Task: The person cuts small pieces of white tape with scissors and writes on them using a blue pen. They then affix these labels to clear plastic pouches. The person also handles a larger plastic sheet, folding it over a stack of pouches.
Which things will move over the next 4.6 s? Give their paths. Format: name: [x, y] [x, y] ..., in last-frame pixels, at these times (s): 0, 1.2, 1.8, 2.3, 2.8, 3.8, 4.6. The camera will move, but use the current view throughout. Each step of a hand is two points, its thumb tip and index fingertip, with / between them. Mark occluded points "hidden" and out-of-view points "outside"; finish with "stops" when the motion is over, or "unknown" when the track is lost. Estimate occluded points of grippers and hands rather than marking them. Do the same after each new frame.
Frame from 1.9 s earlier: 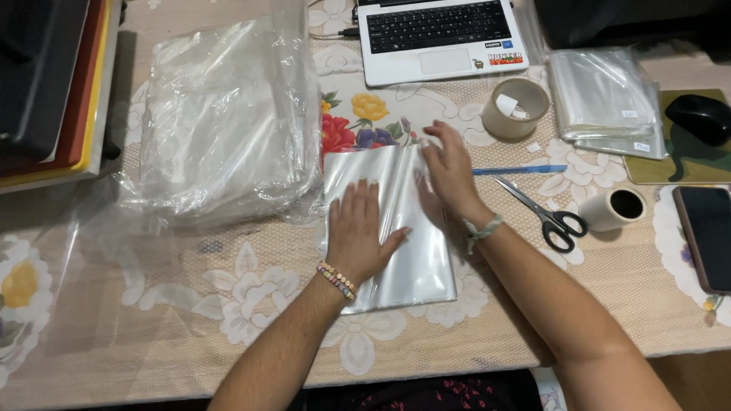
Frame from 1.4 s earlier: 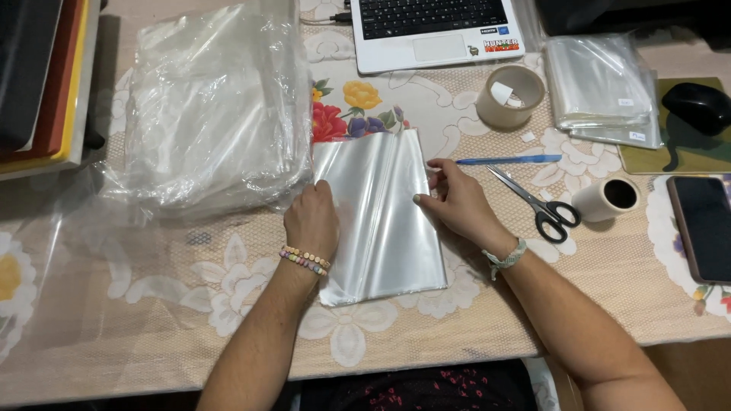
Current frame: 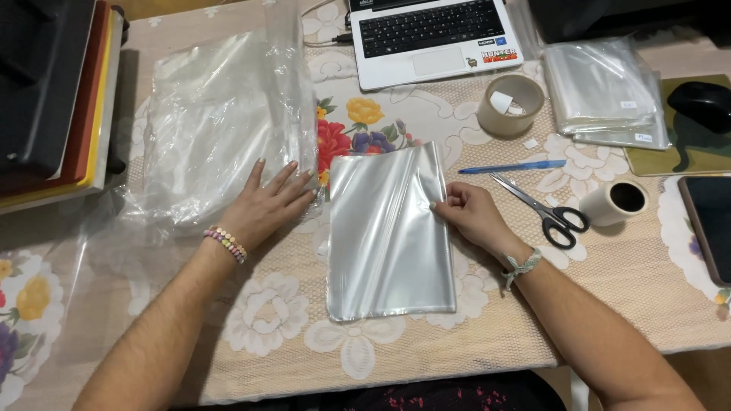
stack of shiny clear plastic pouches: [389, 232] [392, 238] [388, 237] [394, 227] [417, 220] [422, 227] [409, 251]
large crinkled plastic bag of pouches: [225, 128] [205, 110] stops
left hand: [288, 208]/[313, 192] [365, 323]/[348, 247] [333, 240]/[312, 227] [346, 274]/[332, 231] [327, 259]/[324, 242] [531, 112]/[555, 91] [369, 189]/[375, 165]
right hand: [434, 208]/[437, 205] [473, 181]/[478, 167] [429, 202]/[430, 203] [415, 192]/[417, 189] [443, 193]/[446, 182] [449, 187]/[439, 172] [437, 191]/[442, 181]

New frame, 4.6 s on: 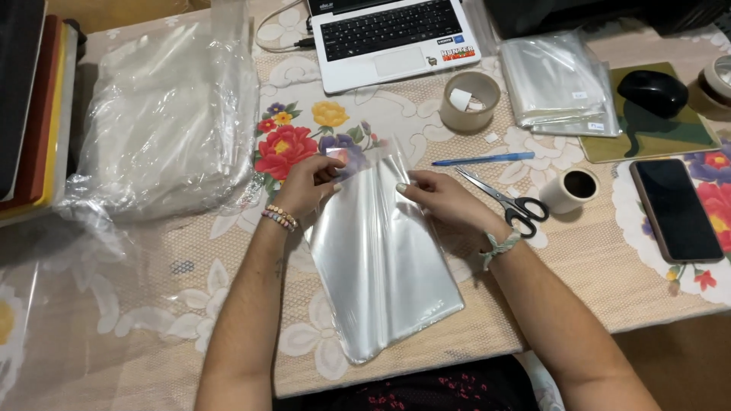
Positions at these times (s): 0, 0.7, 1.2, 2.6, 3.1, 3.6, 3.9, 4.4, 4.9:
stack of shiny clear plastic pouches: [379, 249] [387, 251] [396, 237] [339, 242] [336, 240] [336, 246] [339, 246] [345, 254] [349, 253]
left hand: [338, 190]/[343, 166] [296, 249]/[314, 243] [350, 256]/[326, 217] [299, 276]/[303, 264] [313, 274]/[286, 241] [335, 174]/[320, 150] [364, 177]/[341, 172] [372, 177]/[345, 171] [359, 175]/[348, 179]
right hand: [400, 188]/[407, 179] [419, 221]/[419, 230] [415, 214]/[414, 212] [283, 185]/[265, 137] [392, 248]/[396, 212] [363, 328]/[362, 288] [366, 330]/[356, 303] [392, 330]/[374, 315] [387, 334]/[369, 321]

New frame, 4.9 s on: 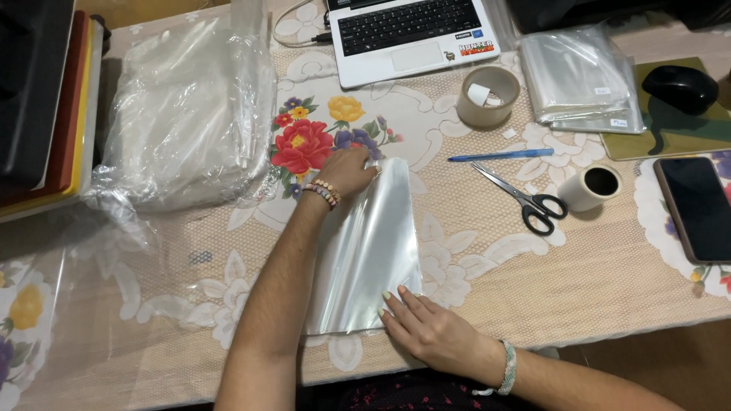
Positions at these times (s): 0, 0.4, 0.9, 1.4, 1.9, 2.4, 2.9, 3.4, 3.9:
stack of shiny clear plastic pouches: [363, 247] [362, 248] [365, 247] [362, 246] [379, 242] [392, 219] [391, 226] stops
left hand: [374, 169]/[363, 173] [391, 169]/[359, 177] [388, 175]/[377, 167] [390, 165]/[379, 161] [401, 154]/[388, 132] [413, 248]/[396, 205] [416, 260]/[396, 214] [418, 259]/[401, 208] [420, 258]/[402, 205]
right hand: [400, 328]/[382, 314] [404, 326]/[385, 315] [398, 211]/[427, 172] [362, 210]/[365, 189] [392, 205]/[397, 181] [410, 182]/[434, 156] [413, 183]/[411, 147] [369, 178]/[377, 148] [383, 131]/[400, 103]

